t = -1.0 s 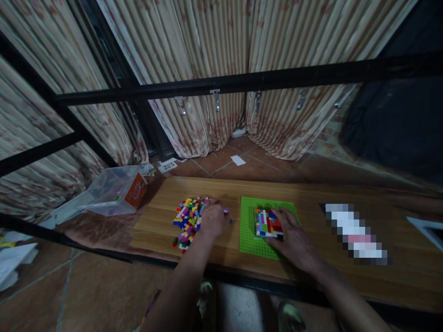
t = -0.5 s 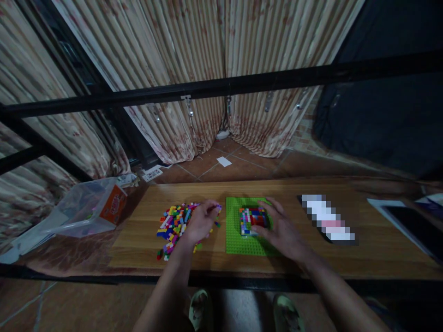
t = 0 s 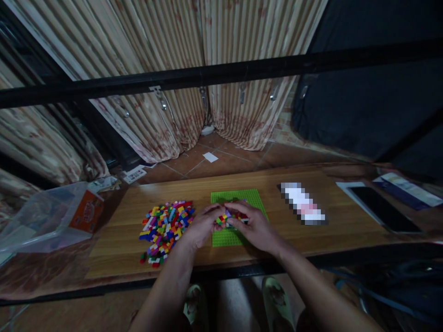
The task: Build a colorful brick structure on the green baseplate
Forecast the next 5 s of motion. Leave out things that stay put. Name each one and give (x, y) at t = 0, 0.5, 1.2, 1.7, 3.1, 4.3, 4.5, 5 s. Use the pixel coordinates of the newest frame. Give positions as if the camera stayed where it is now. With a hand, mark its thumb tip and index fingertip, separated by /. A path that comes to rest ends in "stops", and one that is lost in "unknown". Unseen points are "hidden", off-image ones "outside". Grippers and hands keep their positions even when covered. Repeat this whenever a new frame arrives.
handful of small colorful bricks: (220, 220) (226, 226) (221, 220) (230, 227) (218, 215) (223, 220) (227, 221) (231, 223)
left hand: (228, 211)/(228, 210) (237, 218)/(235, 216) (222, 213)/(227, 211) (240, 212)/(239, 221) (223, 205)/(222, 212) (230, 208)/(228, 216) (235, 210)/(233, 216) (236, 210)/(239, 215)
right hand: (230, 220)/(223, 206) (230, 227)/(229, 224) (258, 205)/(256, 198) (239, 220)/(235, 217) (247, 209)/(247, 204) (247, 207)/(245, 202) (243, 209)/(238, 203) (238, 216)/(233, 213)

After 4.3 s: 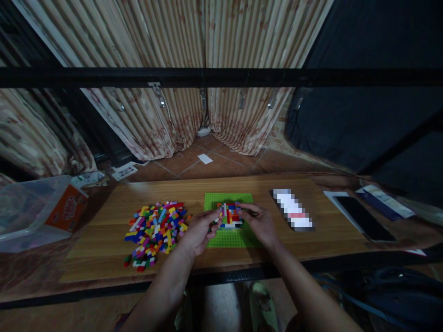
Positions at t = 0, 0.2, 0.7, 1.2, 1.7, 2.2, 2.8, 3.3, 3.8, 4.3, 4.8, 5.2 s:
handful of small colorful bricks: (215, 223) (219, 225) (223, 227) (223, 229) (215, 223) hidden hidden (216, 223) (217, 227) (219, 229) (220, 230) hidden
left hand: (223, 212)/(220, 219) (228, 214)/(225, 220) (228, 213)/(231, 219) (231, 220)/(232, 222) (223, 209)/(222, 215) (219, 209)/(219, 216) (222, 211)/(218, 219) (218, 207)/(223, 215) (225, 219)/(227, 214) (229, 215)/(230, 217) (231, 220)/(229, 222) (227, 218)/(223, 223)
right hand: (239, 211)/(237, 206) (236, 213)/(230, 207) (230, 220)/(225, 217) (232, 223)/(228, 217) (250, 211)/(249, 209) (240, 216)/(240, 216) (238, 215)/(240, 216) (239, 214)/(240, 217) (242, 211)/(239, 209) (230, 220)/(225, 218) (230, 222)/(225, 218) (234, 219)/(233, 218)

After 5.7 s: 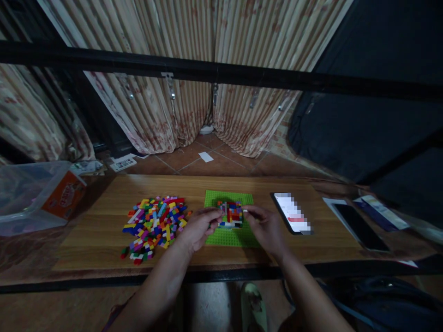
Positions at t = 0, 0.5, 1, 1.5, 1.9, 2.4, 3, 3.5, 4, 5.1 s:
right hand: (245, 214)/(240, 210) (249, 209)/(246, 207) (239, 215)/(237, 212) (240, 213)/(239, 213) (239, 212)/(238, 212) (230, 221)/(225, 215) (242, 213)/(239, 208) (245, 216)/(243, 215) (240, 217)/(241, 214) (239, 215)/(235, 210)

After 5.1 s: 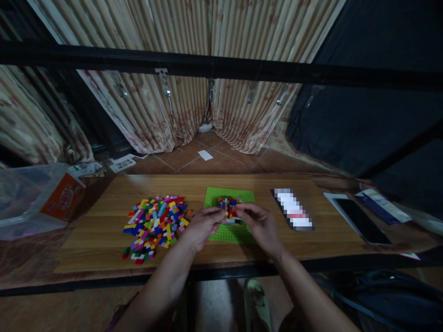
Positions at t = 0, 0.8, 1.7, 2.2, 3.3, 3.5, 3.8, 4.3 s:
handful of small colorful bricks: hidden hidden hidden hidden (215, 218) (215, 227) (218, 227) (220, 228)
left hand: (230, 212)/(227, 216) (231, 214)/(229, 219) (224, 209)/(222, 214) (224, 209)/(222, 214) (214, 202)/(222, 207) (220, 205)/(228, 209) (225, 210)/(228, 213) (232, 216)/(231, 218)
right hand: (239, 212)/(235, 208) (231, 218)/(228, 214) (239, 212)/(238, 211) (238, 213)/(239, 211) (222, 227)/(216, 216) (219, 228)/(211, 222) (229, 216)/(224, 210) (237, 217)/(232, 212)

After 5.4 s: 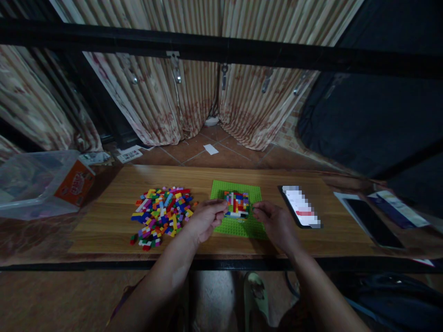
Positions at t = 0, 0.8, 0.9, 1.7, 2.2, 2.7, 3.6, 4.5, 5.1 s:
left hand: (232, 205)/(227, 207) (232, 205)/(227, 207) (232, 205)/(227, 208) (238, 209)/(234, 209) (242, 212)/(237, 213) (235, 208)/(231, 209) (232, 206)/(229, 207) (235, 208)/(230, 207) (231, 206)/(227, 206)
right hand: (256, 210)/(252, 209) (247, 210)/(247, 209) (246, 210)/(248, 209) (252, 203)/(250, 201) (241, 213)/(238, 211) (258, 203)/(255, 201) (245, 206)/(245, 203) (250, 202)/(250, 203) (246, 206)/(245, 204)

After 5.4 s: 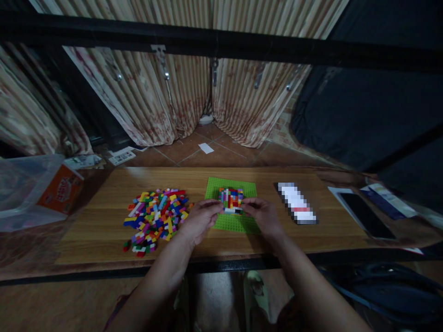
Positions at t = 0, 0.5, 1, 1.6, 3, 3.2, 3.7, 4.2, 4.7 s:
left hand: (226, 206)/(222, 206) (232, 209)/(228, 209) (234, 210)/(231, 209) (235, 204)/(234, 213) (217, 204)/(221, 210) (217, 205)/(221, 211) (218, 206)/(221, 211) (218, 204)/(218, 199) (236, 215)/(237, 206)
right hand: (241, 205)/(242, 203) (237, 205)/(241, 202) (248, 202)/(245, 201) (236, 209)/(233, 206) (238, 207)/(240, 207) (237, 206)/(241, 206) stops

